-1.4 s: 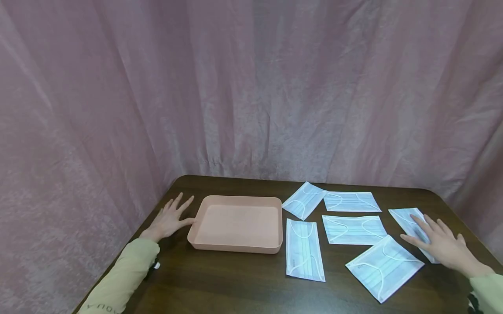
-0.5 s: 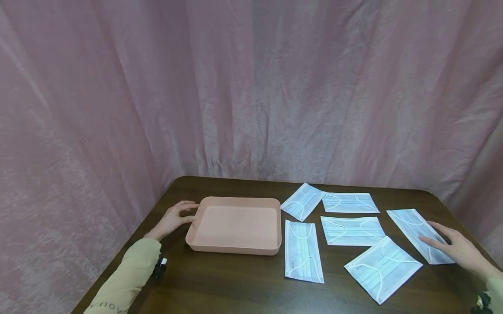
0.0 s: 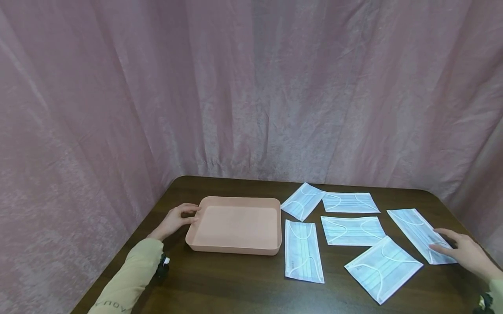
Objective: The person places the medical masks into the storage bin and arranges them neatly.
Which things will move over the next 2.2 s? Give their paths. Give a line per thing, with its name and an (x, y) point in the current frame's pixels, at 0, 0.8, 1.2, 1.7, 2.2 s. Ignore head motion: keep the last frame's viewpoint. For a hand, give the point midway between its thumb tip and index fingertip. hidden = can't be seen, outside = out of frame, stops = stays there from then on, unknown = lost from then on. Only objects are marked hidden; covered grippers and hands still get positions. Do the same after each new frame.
right hand: (428, 236) (437, 247) unknown

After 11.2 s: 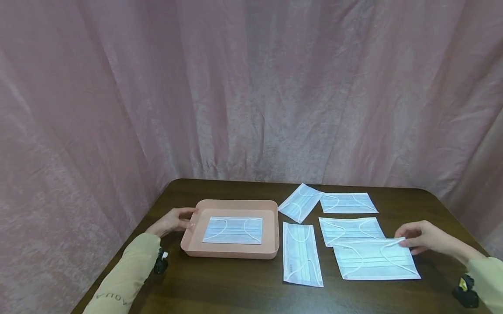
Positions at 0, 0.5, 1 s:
light blue medical mask: (376, 260) (370, 238) (339, 224)
right hand: (393, 241) (393, 227) (368, 217)

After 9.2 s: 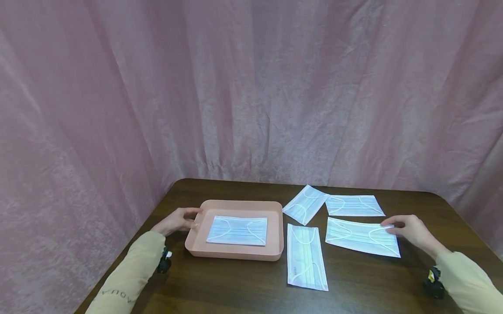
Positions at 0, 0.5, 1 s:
light blue medical mask: (362, 237) (366, 230) (356, 218)
right hand: (380, 228) (386, 220) (379, 210)

